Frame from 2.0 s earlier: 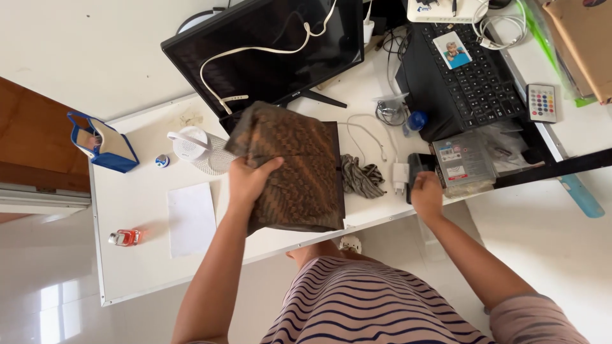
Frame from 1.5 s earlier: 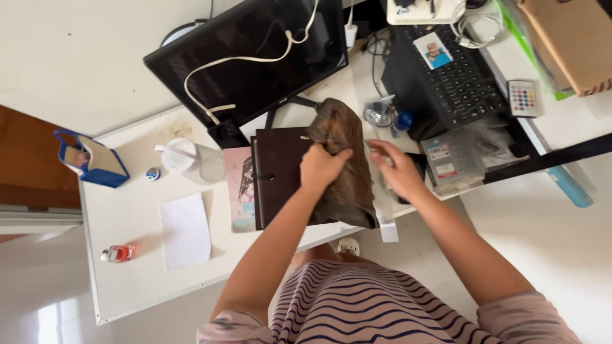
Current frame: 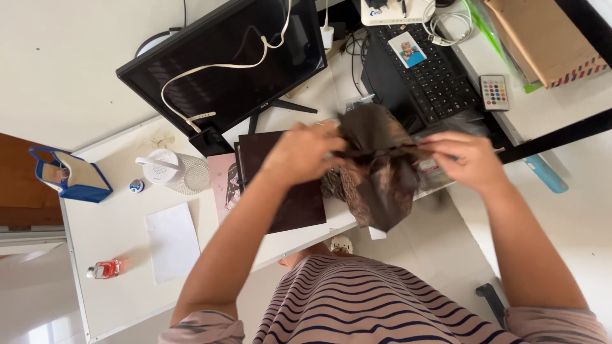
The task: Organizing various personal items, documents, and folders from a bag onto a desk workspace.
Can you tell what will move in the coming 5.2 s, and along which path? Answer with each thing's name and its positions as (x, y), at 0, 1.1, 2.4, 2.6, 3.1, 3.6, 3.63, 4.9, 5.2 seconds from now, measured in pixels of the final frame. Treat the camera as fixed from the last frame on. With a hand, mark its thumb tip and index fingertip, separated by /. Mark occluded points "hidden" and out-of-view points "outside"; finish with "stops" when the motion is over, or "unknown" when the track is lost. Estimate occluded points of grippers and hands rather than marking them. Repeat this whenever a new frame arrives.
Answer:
brown batik tote bag: (378, 167) (370, 173) (374, 166) (376, 166) (380, 164) (374, 174) (375, 176) (348, 185) (332, 184)
plastic-wrapped black notebook bundle: hidden hidden hidden hidden hidden hidden hidden (348, 201) (332, 197)
left hand: (343, 163)/(337, 150) (311, 208)/(342, 156) (346, 184)/(355, 167) (316, 177)/(337, 169) (311, 215)/(318, 213) (366, 210)/(351, 213) (361, 211)/(350, 212) (342, 234)/(336, 221) (329, 213)/(322, 160)
right hand: (431, 153)/(425, 150) (418, 178)/(396, 176) (414, 163)/(413, 151) (433, 166)/(422, 162) (454, 130)/(458, 122) (475, 156)/(463, 151) (475, 158)/(464, 155) (387, 236)/(398, 219) (375, 238)/(392, 225)

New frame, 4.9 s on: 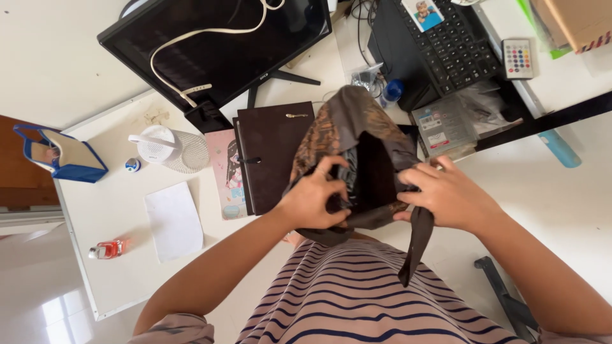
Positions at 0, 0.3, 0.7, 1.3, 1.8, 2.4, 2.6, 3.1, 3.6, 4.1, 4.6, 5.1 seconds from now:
brown batik tote bag: (352, 162) (336, 162) (334, 160) (373, 136) (351, 142) (358, 140) (371, 135) (389, 134) (394, 118) (240, 163) (223, 197) (214, 203)
plastic-wrapped black notebook bundle: (352, 180) (335, 175) (324, 167) (378, 128) (348, 149) (361, 141) (377, 139) (401, 125) (405, 107) (408, 91) (390, 103) (360, 120)
white floral invitation with red booklet: hidden hidden hidden hidden hidden hidden hidden hidden hidden (392, 96) (373, 112) (345, 128)
left hand: (346, 214)/(339, 200) (332, 193)/(324, 137) (316, 173)/(315, 131) (342, 134)/(369, 89) (307, 173)/(314, 150) (330, 171)/(351, 131) (332, 160)/(329, 162) (304, 100)/(308, 79) (300, 102)/(306, 102) (158, 159)/(161, 150) (162, 197)/(128, 196) (319, 151)/(321, 140)
right hand: (394, 215)/(404, 197) (381, 217)/(398, 203) (444, 202)/(396, 183) (380, 151)/(403, 123) (344, 161)/(385, 129) (361, 154)/(388, 131) (390, 146)/(406, 137) (404, 142)/(416, 127) (468, 110)/(449, 107) (445, 99)/(454, 85) (402, 113)/(413, 100) (356, 135)/(378, 117)

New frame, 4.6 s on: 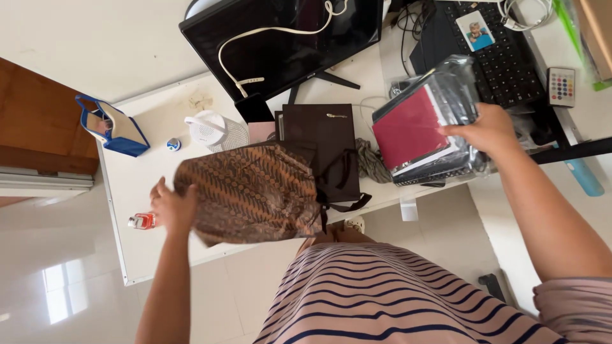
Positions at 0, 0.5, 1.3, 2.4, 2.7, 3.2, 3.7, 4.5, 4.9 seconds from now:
plastic-wrapped black notebook bundle: (432, 122) (399, 135) (349, 154) (429, 139) (430, 136) (366, 150) (346, 158) (355, 159) (364, 156)
white floral invitation with red booklet: (413, 129) (383, 140) hidden hidden hidden hidden (367, 153) (412, 150) (416, 153)
left hand: (194, 186)/(160, 181) (359, 162)/(360, 150) (319, 167)/(308, 153) (354, 146)/(346, 130) (367, 152)/(364, 143) (390, 147)/(355, 145) (353, 165)/(335, 157) (352, 144)/(327, 152) (345, 147)/(348, 153)
right hand: (444, 134)/(456, 123) (394, 149)/(417, 135) (400, 156)/(410, 135) (468, 147)/(486, 139) (452, 144)/(469, 139) (400, 175)/(399, 152) (352, 178)/(372, 156) (428, 165)/(431, 155) (431, 169)/(434, 161)

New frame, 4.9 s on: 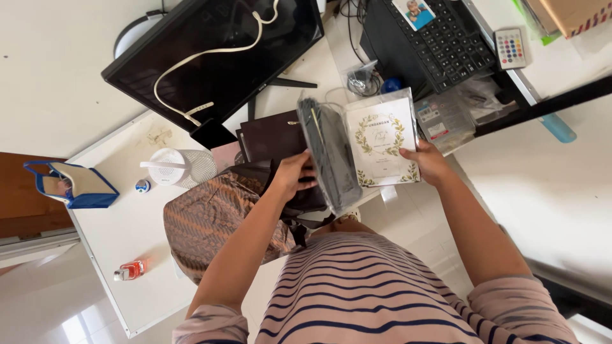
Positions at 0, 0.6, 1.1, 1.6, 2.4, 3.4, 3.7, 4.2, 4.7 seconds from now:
plastic-wrapped black notebook bundle: (330, 155) (334, 149) (341, 144) (343, 141) (355, 145) (359, 147) (353, 148) (356, 147) (361, 143)
white floral invitation with red booklet: (382, 140) (386, 134) (391, 130) (403, 122) (388, 116) (388, 134) (378, 130) (383, 131) hidden
left hand: (309, 150)/(315, 155) (315, 130)/(323, 131) (339, 148)/(334, 128) (345, 137)/(345, 136) (339, 158)/(335, 159) (342, 169)/(359, 157) (336, 171)/(350, 161) (338, 171)/(350, 161) (346, 169)/(360, 157)
right hand: (400, 153)/(402, 144) (405, 149)/(407, 137) (407, 147)/(407, 136) (419, 142)/(426, 130) (394, 141)/(396, 138) (369, 172)/(397, 155) (371, 167)/(390, 156) (379, 162)/(388, 153) (374, 163)/(395, 151)

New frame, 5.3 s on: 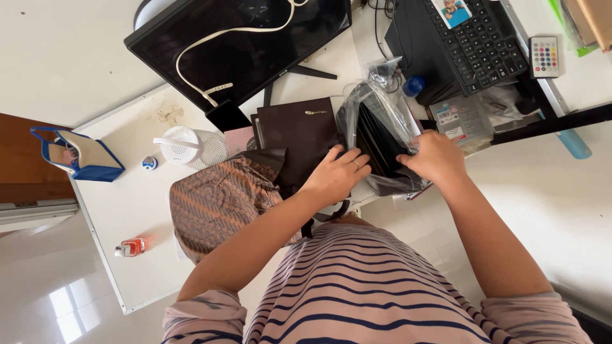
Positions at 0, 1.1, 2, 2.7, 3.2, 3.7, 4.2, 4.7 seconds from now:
white floral invitation with red booklet: hidden hidden (496, 61) (409, 138) (392, 134) (386, 142) (378, 142) (367, 141)
left hand: (359, 166)/(366, 167) (353, 173)/(366, 169) (376, 166)/(384, 154) (362, 149)/(364, 124) (354, 112)/(340, 132) (380, 139)/(373, 151) (364, 126)/(360, 141) (350, 138)/(354, 150)
right hand: (402, 161)/(414, 148) (397, 165)/(413, 152) (501, 118)/(547, 80) (440, 165)/(432, 116) (419, 165)/(399, 120) (413, 165)/(393, 125) (402, 165)/(381, 125) (389, 158)/(388, 138)

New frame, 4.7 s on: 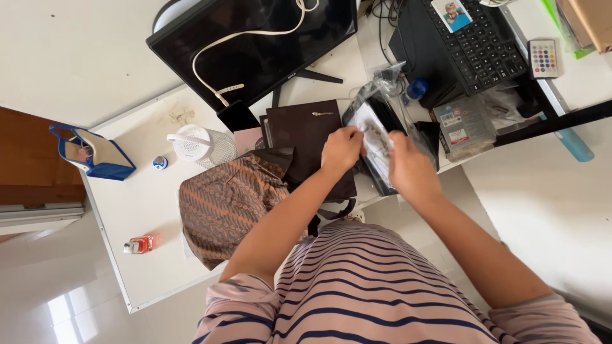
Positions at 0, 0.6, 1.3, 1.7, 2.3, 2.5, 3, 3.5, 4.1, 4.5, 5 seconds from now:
brown batik tote bag: (237, 208) (237, 208) (237, 208) (237, 208) (237, 208) (237, 208) (237, 208) (211, 214) (203, 225) stops
plastic-wrapped black notebook bundle: (382, 139) (383, 137) (373, 135) (382, 129) (383, 134) (381, 133) (377, 135) (385, 125) (303, 153) (305, 158) (313, 157)
white floral invitation with red booklet: (373, 139) (367, 151) (373, 158) (369, 141) (372, 147) (372, 146) (367, 144) (371, 135) (292, 155) (296, 158) (311, 159)
dark brown document folder: (306, 145) (306, 145) (306, 145) (306, 145) (306, 145) (306, 145) (306, 145) (306, 145) (306, 145) (292, 112) (317, 157)
left hand: (356, 136)/(360, 148) (348, 141)/(351, 152) (365, 106)/(379, 122) (363, 98)/(359, 105) (350, 106)/(350, 109) (352, 108)/(345, 112) (346, 146)/(339, 139) (267, 199)/(273, 172) (266, 186)/(259, 166) (292, 162)/(268, 166) (313, 151)/(267, 146)
right hand: (395, 155)/(394, 135) (400, 151)/(404, 127) (390, 165)/(391, 166) (377, 181)/(382, 157) (404, 176)/(404, 171) (380, 186)/(402, 183) (379, 155)/(396, 139) (393, 141)/(409, 127) (305, 167)/(332, 158) (315, 166)/(344, 142) (336, 160)/(355, 126)

